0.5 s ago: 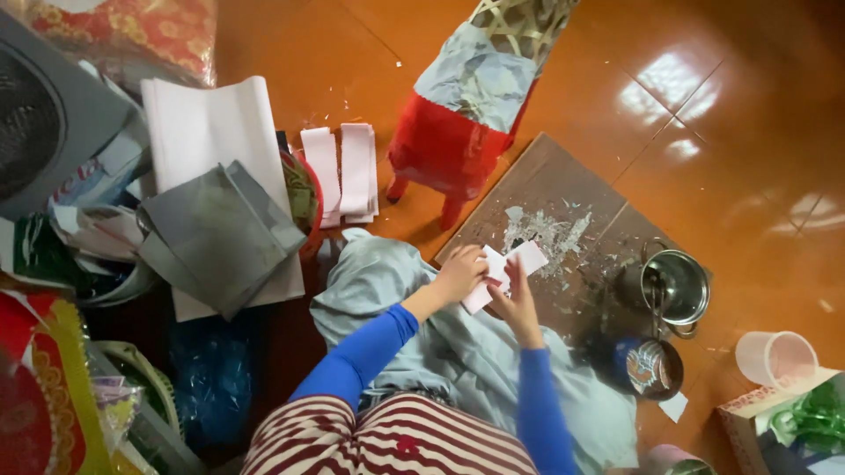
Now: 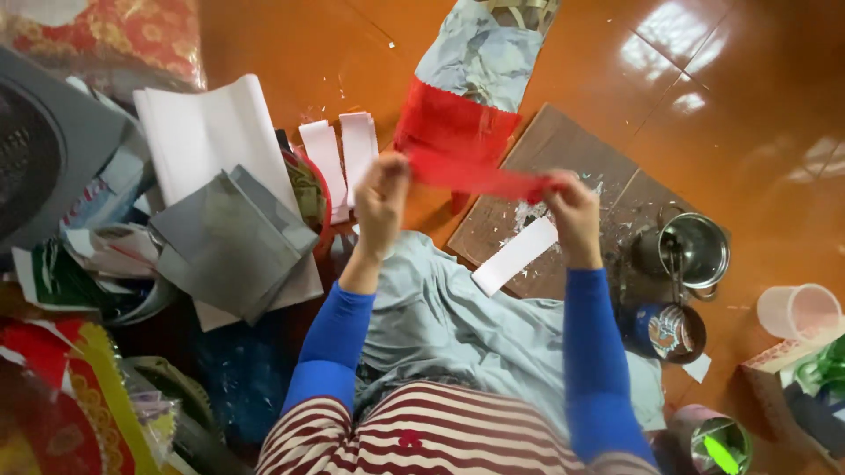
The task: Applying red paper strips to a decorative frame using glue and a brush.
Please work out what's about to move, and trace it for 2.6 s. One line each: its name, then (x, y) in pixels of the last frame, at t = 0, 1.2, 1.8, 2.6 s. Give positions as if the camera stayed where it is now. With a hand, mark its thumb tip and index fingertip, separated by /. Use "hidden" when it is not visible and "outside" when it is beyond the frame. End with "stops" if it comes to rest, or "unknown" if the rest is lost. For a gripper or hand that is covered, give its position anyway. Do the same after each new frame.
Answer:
red paper strip with pale backing: (475, 177) (471, 97) (464, 105) (453, 107)
left hand: (408, 168)/(411, 164) (410, 65)/(400, 82) (400, 85)/(406, 84) (386, 100)/(402, 92)
right hand: (543, 191)/(540, 183) (529, 115)/(521, 137) (518, 132)/(533, 112) (493, 144)/(512, 111)

